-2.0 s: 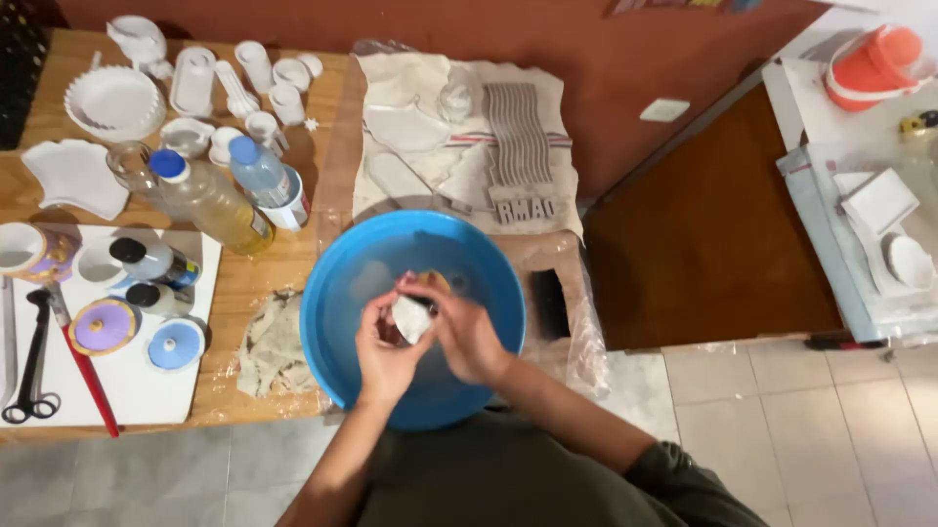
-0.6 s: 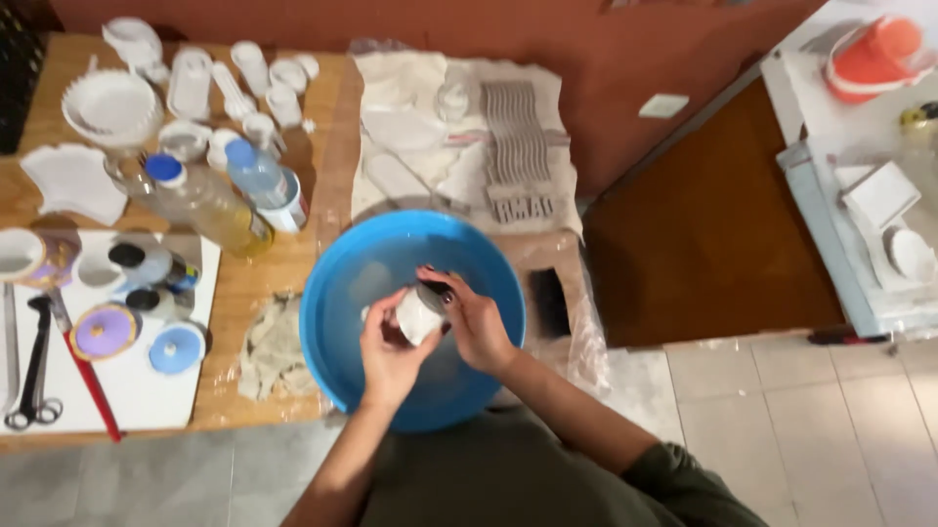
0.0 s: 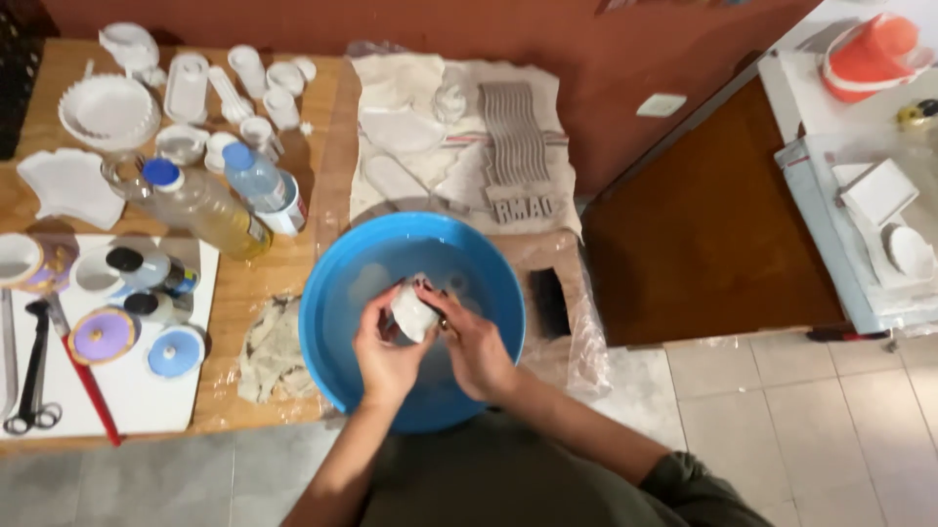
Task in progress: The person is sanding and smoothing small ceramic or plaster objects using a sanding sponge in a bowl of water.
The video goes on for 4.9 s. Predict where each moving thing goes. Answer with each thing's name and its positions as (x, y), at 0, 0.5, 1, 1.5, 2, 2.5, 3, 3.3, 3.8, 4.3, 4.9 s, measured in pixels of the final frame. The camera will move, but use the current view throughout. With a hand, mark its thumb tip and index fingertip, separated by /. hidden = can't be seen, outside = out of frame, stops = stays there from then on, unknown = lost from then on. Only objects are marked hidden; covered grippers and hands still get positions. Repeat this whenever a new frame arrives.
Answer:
small white faceted plaster pot: (412, 312) (415, 313) (421, 308) (425, 312) (425, 312) (425, 314) (422, 314) (420, 312) (407, 308) (419, 317) (430, 325)
black sandpaper with tan backing: (435, 306) (443, 309) (448, 310) (451, 307) (446, 304) (433, 290) (446, 300) (448, 289) (445, 292) (523, 273) (554, 285)
left hand: (440, 324)/(404, 288) (438, 327)/(404, 289) (443, 321)/(409, 285) (445, 325)/(411, 288) (446, 323)/(411, 291) (448, 324)/(414, 293) (442, 330)/(414, 293) (438, 333)/(409, 291) (421, 325)/(399, 292) (426, 324)/(437, 299) (415, 301)/(422, 302)
right hand: (449, 328)/(427, 292) (462, 338)/(432, 304) (453, 314)/(443, 294) (456, 311)/(445, 293) (452, 309)/(440, 291) (451, 305)/(437, 288) (455, 323)/(435, 303) (462, 302)/(443, 280) (460, 313)/(438, 291) (543, 266)/(533, 251) (555, 270)/(562, 248)

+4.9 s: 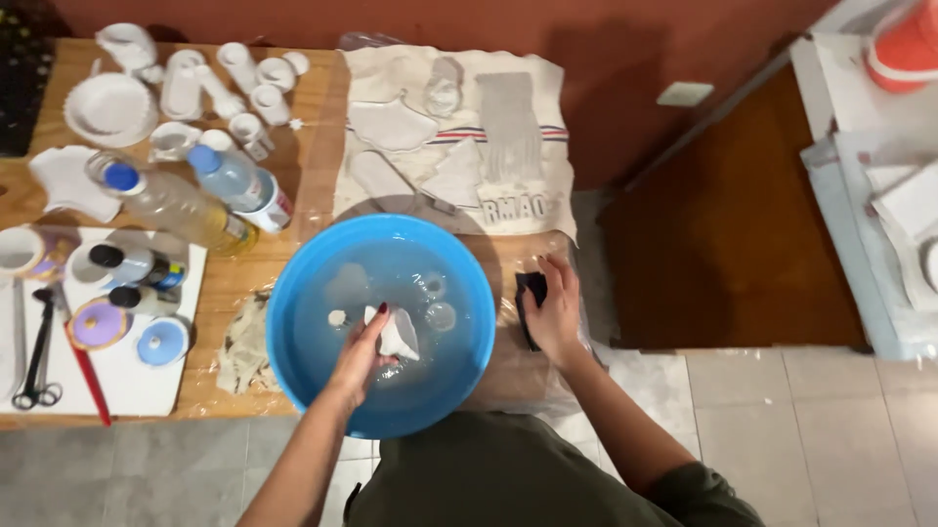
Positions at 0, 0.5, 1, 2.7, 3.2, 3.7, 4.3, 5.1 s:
small white faceted plaster pot: (399, 335) (398, 342) (402, 326) hidden hidden (389, 333) (436, 308) (419, 74)
rounded sculpted plaster figurine: (443, 91) (443, 91) (443, 91) (376, 71) (382, 45) (370, 65) stops
left hand: (382, 312)/(394, 311) (374, 313)/(408, 320) (382, 308)/(416, 308) unknown
right hand: (525, 287)/(532, 265) (399, 272)/(392, 279) (402, 346)/(390, 297) (369, 76)/(379, 59) (369, 52)/(383, 40) (380, 114)/(378, 92) (442, 326)/(417, 266) (419, 110)/(430, 71)

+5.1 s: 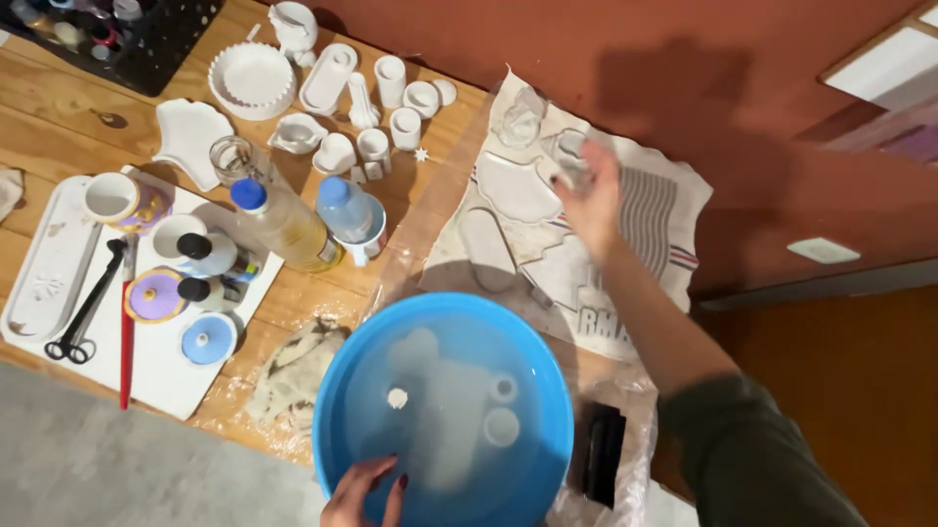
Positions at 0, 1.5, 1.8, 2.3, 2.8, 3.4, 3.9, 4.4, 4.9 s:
black sandpaper with tan backing: (602, 452) (602, 452) (588, 439) (591, 419) (590, 429) (596, 432) (597, 430) (596, 425) (599, 434)
white cylindrical plaster cup: (501, 427) (427, 427) (436, 432) (440, 435) (439, 433) (435, 441) (436, 441) (436, 441) (457, 435)
left hand: (396, 476)/(389, 459) (415, 410)/(450, 418) (414, 426)/(442, 412) (423, 429)/(450, 415) (424, 426)/(449, 410) (421, 435)/(449, 418) (422, 437)/(450, 420) (422, 436)/(450, 419) (443, 465)/(459, 423)
right hand: (550, 186)/(579, 154) (466, 471)/(472, 427) (597, 429)/(612, 420) (611, 422)/(615, 420) (593, 429)/(599, 386) (596, 427)/(617, 387) (594, 430)/(622, 405) (597, 420)/(610, 392) (605, 414)/(615, 400)

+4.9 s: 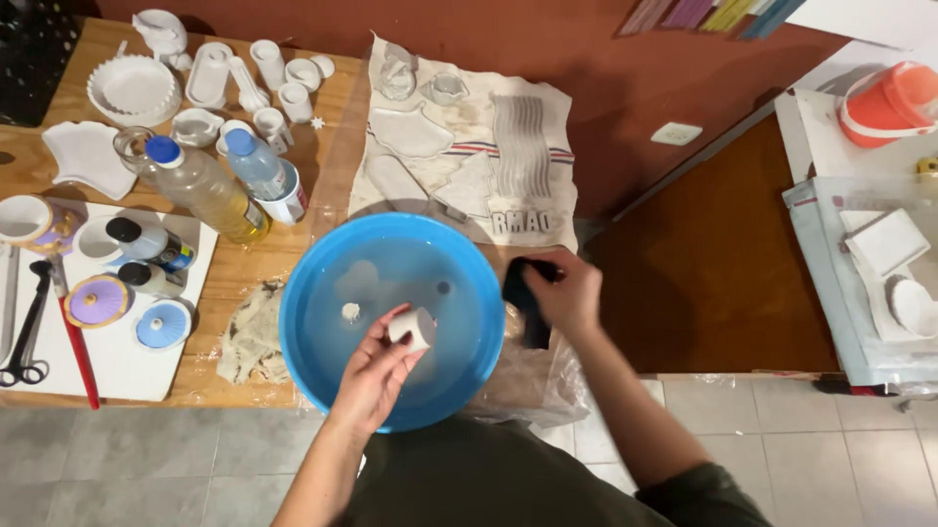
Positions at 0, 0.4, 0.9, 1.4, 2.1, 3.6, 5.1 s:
black sandpaper with tan backing: (525, 285) (432, 314) (407, 297) (408, 287) (415, 290) (447, 311) (347, 288)
white cylindrical plaster cup: (412, 328) (413, 332) (417, 326) (417, 312) (423, 317) (418, 313) (361, 304)
left hand: (403, 341)/(408, 308) (423, 358)/(402, 314) (427, 347)/(402, 312) (429, 331)/(406, 297) (435, 334)/(413, 299) (432, 327)/(410, 294) (383, 318)/(353, 291)
right hand: (526, 272)/(530, 259) (439, 307)/(432, 301) (440, 312)/(433, 317) (451, 305)/(450, 319) (451, 298)/(453, 316) (465, 299)/(466, 314) (389, 287)/(380, 270)

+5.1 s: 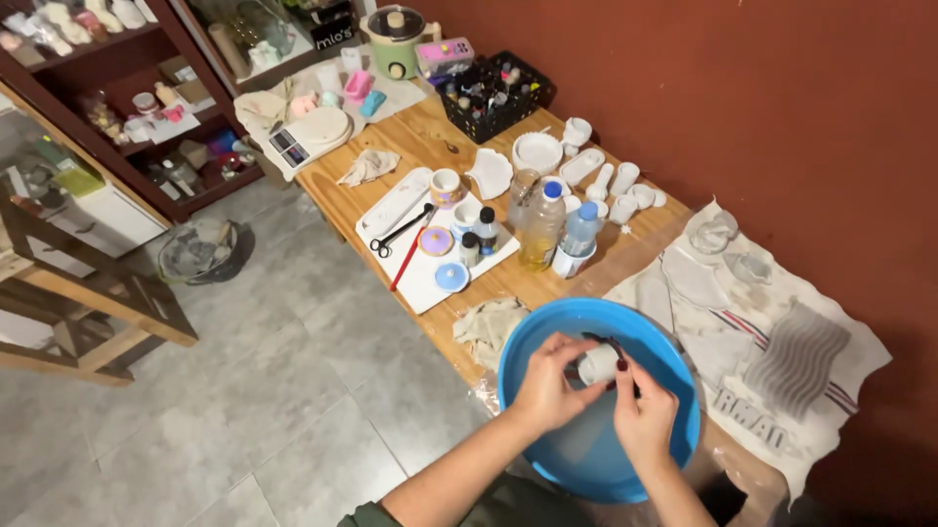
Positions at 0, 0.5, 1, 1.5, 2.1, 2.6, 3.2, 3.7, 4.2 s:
black sandpaper with tan backing: (605, 344) (604, 345) (610, 347) (610, 345) (609, 336) (601, 346) (602, 361) (604, 363) (598, 352)
right hand: (624, 370)/(624, 354) (625, 372)/(623, 351) (630, 373)/(628, 353) (630, 374)/(628, 354) (626, 378)/(625, 355) (621, 389)/(621, 364) (614, 394)/(613, 374) (615, 393)/(615, 371) (613, 388)/(610, 366)

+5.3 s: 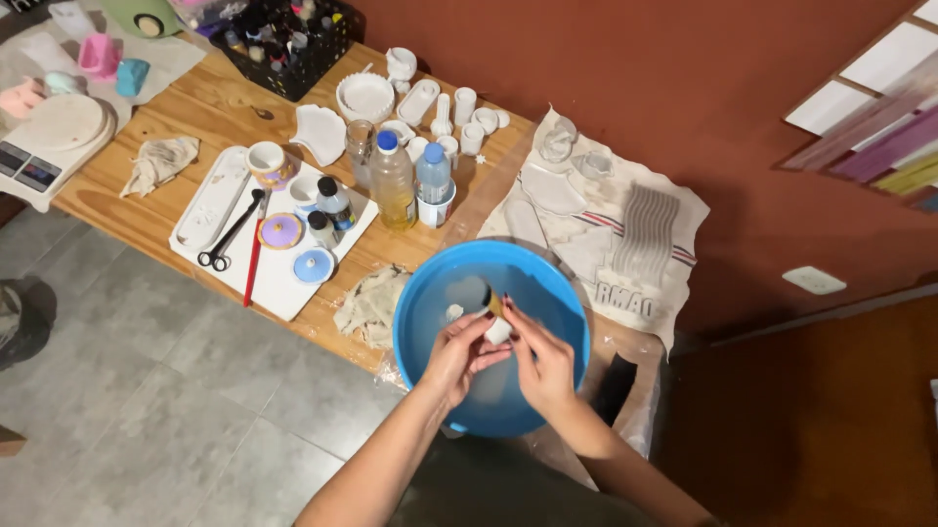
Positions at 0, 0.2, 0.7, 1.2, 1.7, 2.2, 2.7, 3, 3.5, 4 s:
black sandpaper with tan backing: (492, 303) (526, 331) (489, 313) (488, 314) (487, 322) (498, 318) (511, 345) (511, 342) (498, 352) (512, 341)
white cylindrical plaster cup: (497, 329) (493, 331) (493, 354) (492, 357) (491, 365) (495, 343) stops
left hand: (486, 327)/(499, 326) (483, 330)/(495, 324) (487, 354)/(501, 337) (479, 342)/(500, 341) (482, 342)/(503, 343) (502, 361)/(497, 327) (506, 367)/(496, 328) (508, 359)/(496, 322) stops
right hand: (520, 346)/(511, 322) (546, 351)/(539, 326) (517, 345)/(503, 326) (514, 350)/(501, 332) (516, 353)/(499, 337) (521, 339)/(511, 320) (524, 344)/(514, 338) stops

